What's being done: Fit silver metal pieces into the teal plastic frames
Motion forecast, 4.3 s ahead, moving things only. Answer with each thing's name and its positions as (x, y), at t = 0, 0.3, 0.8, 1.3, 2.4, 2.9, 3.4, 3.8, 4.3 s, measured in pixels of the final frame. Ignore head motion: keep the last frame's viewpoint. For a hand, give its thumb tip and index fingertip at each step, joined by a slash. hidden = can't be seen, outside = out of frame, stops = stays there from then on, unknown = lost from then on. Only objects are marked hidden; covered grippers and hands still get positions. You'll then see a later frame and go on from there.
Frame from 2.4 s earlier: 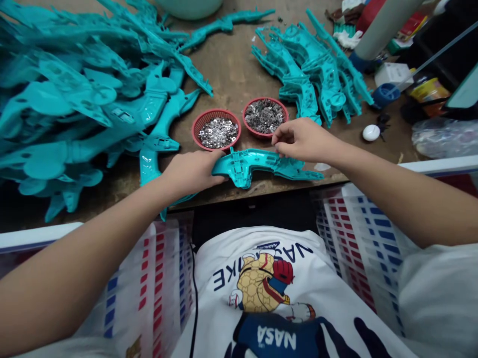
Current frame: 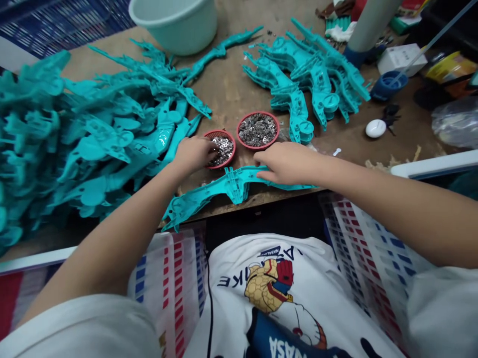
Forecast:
small silver metal piece: hidden hidden (236, 156) (255, 166) hidden hidden hidden hidden hidden
right hand: (261, 175)/(261, 169) (260, 170)/(260, 168) (233, 166)/(229, 162) (262, 165)/(258, 172) unknown

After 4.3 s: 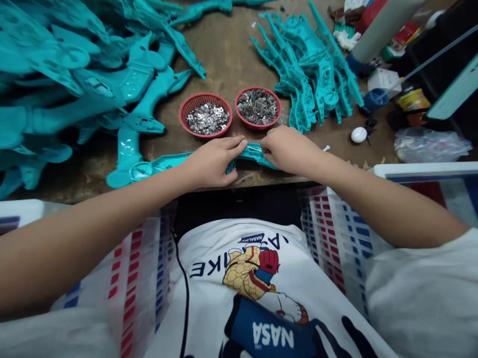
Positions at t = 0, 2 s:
left hand: (234, 171)/(248, 143) (198, 171)/(197, 157)
right hand: (270, 153)/(267, 154) (256, 166)/(234, 139)

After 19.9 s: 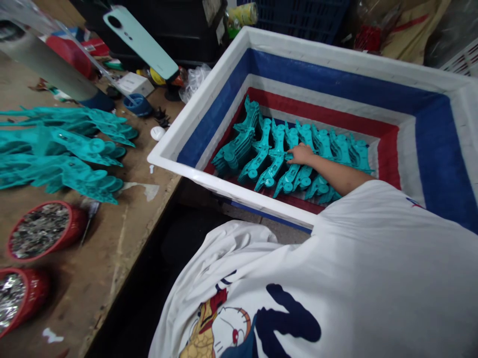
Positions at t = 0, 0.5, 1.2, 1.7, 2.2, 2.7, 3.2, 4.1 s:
stack of teal plastic frames: (52, 174) (52, 174) (52, 174) (52, 174) (57, 181) (57, 182) (63, 184) (70, 186)
right hand: (287, 163)/(287, 153) (288, 164)/(287, 151) outside/(19, 153) (89, 191)/(59, 181) (89, 190)/(69, 182) (101, 188)/(76, 182) (100, 190)/(79, 184) (104, 188)/(84, 189)

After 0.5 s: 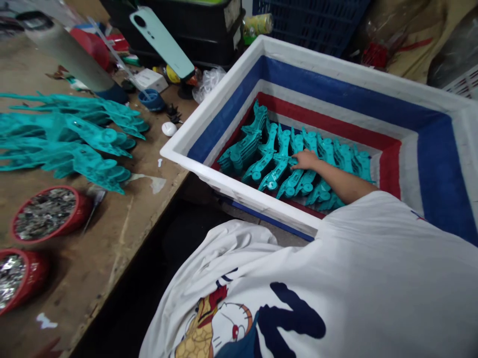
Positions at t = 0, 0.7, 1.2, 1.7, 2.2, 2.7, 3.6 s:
stack of teal plastic frames: (58, 159) (58, 159) (58, 159) (64, 167) (63, 168) (69, 170) (76, 172)
right hand: (290, 168)/(291, 156) (24, 161)/(41, 135) (94, 179)/(65, 167) (94, 178)/(75, 168) (106, 177)/(82, 169) (105, 179)/(84, 171) (109, 178)/(88, 177)

